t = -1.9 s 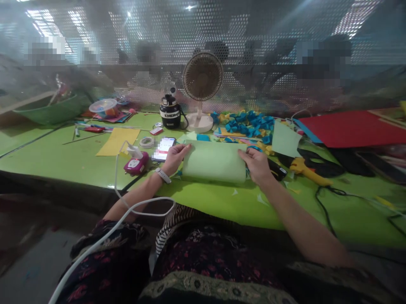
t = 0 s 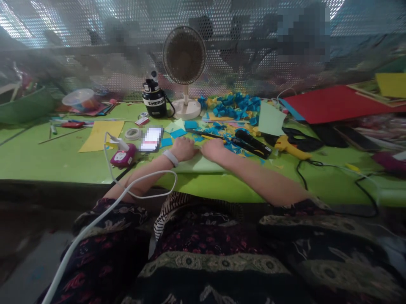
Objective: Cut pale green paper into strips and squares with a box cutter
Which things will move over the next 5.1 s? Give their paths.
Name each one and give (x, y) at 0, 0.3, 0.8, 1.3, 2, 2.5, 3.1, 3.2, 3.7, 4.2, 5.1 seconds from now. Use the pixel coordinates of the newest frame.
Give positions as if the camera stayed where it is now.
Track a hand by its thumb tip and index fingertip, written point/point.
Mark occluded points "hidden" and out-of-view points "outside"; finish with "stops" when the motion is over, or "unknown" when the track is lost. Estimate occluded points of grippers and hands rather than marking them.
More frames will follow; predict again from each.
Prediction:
pale green paper sheet: (199, 164) (197, 164) (200, 159) (198, 161) (196, 160) (198, 160) (202, 154) (202, 155) (202, 154) (200, 153) (195, 154)
left hand: (198, 150)/(191, 147) (202, 160)/(191, 148) (200, 175)/(189, 152) (185, 176)/(178, 151) (191, 168)/(182, 168) (193, 179)/(184, 175) (200, 170)/(189, 167) (205, 171)/(192, 167) (209, 175)/(194, 169) (211, 169)/(195, 166) (159, 178)/(147, 187)

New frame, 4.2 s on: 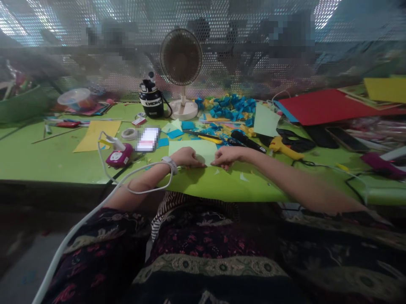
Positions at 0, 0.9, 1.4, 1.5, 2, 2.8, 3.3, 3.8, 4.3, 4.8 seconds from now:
pale green paper sheet: (197, 153) (192, 154) (189, 153) (186, 152) (195, 152) hidden hidden (194, 152) stops
yellow and black box cutter: (206, 137) (206, 137) (206, 137) (206, 137) (203, 135) (248, 167) (247, 167) (247, 166) (245, 167) (239, 165)
left hand: (207, 169)/(192, 166) (155, 178)/(144, 188) (227, 181)/(225, 182) (219, 162)/(219, 162) (201, 164)/(201, 149) unknown
right hand: (204, 169)/(219, 164) (205, 169)/(219, 166) (205, 167)/(215, 164) (208, 157)/(215, 157) (208, 139)/(209, 137) (262, 172)/(255, 167) (261, 173)/(254, 167) (260, 174)/(253, 167) (257, 173)/(250, 166) (240, 168)/(239, 164)

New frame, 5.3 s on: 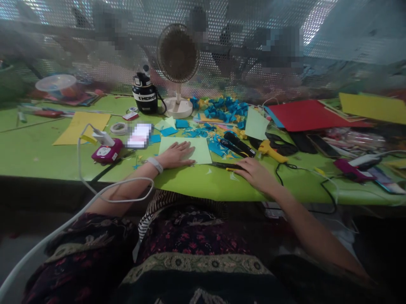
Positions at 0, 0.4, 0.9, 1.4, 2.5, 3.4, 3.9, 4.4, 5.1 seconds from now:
yellow and black box cutter: (230, 166) (227, 168) (220, 167) (222, 166) (203, 165) (191, 166) (180, 175) (213, 121) (211, 122)
left hand: (194, 161)/(193, 148) (195, 161)/(194, 148) (196, 161)/(194, 147) (182, 157)/(186, 147) (181, 157)/(187, 148) (179, 153)/(187, 147) (180, 154)/(187, 147) (182, 170)/(186, 148) (183, 169)/(187, 148)
right hand: (234, 169)/(230, 165) (230, 171)/(226, 167) (225, 172)/(221, 167) (224, 169)/(221, 165) (208, 170)/(205, 166) (196, 169)/(194, 166) (193, 175)/(188, 170) (220, 123)/(223, 124) (201, 142)/(203, 138)

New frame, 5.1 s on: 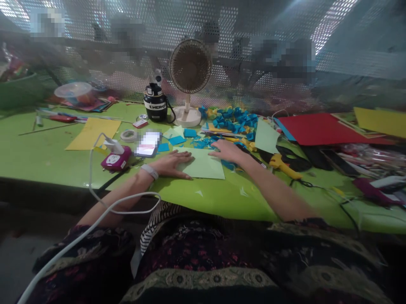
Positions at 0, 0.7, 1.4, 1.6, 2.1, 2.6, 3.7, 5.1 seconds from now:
pale green paper sheet: (199, 164) (203, 161) (201, 152) (200, 152) (199, 161) (200, 163) (200, 165) (203, 165)
left hand: (190, 180)/(195, 158) (189, 174)/(192, 151) (184, 147)/(181, 146) (184, 148)/(181, 147) (182, 158)/(183, 150) (179, 166)/(170, 171) (197, 197)/(200, 174) (194, 196)/(198, 176)
right hand: (209, 152)/(211, 148) (214, 148)/(212, 149) (230, 144)/(226, 131) (227, 162)/(221, 144) (222, 174)/(215, 175) (223, 169)/(226, 177) (224, 168)/(229, 176) (212, 188)/(207, 173)

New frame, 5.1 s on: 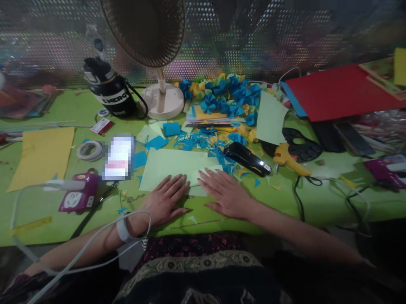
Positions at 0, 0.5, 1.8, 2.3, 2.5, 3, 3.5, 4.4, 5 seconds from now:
pale green paper sheet: (193, 171) (191, 171) (191, 173) (190, 173) (188, 172) (186, 173) (184, 163) (191, 169) (188, 171)
left hand: (187, 211)/(189, 184) (187, 211)/(189, 184) (189, 212)/(191, 184) (176, 214)/(179, 184) (165, 213)/(167, 183) (167, 203)/(165, 178) (245, 240)/(247, 219) (216, 159)/(216, 156) (187, 177)/(187, 172)
right hand: (205, 202)/(199, 182) (201, 216)/(192, 186) (203, 209)/(196, 184) (216, 208)/(210, 183) (219, 206)/(214, 183) (216, 199)/(207, 177) (214, 188)/(208, 171) (214, 192)/(206, 175) (189, 181)/(201, 185)

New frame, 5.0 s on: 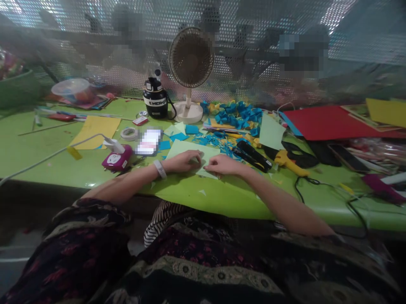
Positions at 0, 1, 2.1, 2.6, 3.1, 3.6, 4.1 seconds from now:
pale green paper sheet: (202, 161) (207, 161) (205, 161) (206, 162) (199, 158) (192, 156) (192, 159)
left hand: (200, 166)/(200, 164) (198, 166)/(198, 165) (186, 169)/(181, 163) (191, 163)/(186, 151) (190, 161)/(190, 152) (176, 156)/(177, 149) (179, 156)/(178, 148)
right hand: (202, 169)/(212, 173) (225, 176)/(240, 175) (227, 176)/(241, 174) (224, 169)/(232, 168) (215, 165)/(210, 145) (244, 144)/(242, 140) (234, 137)/(230, 132)

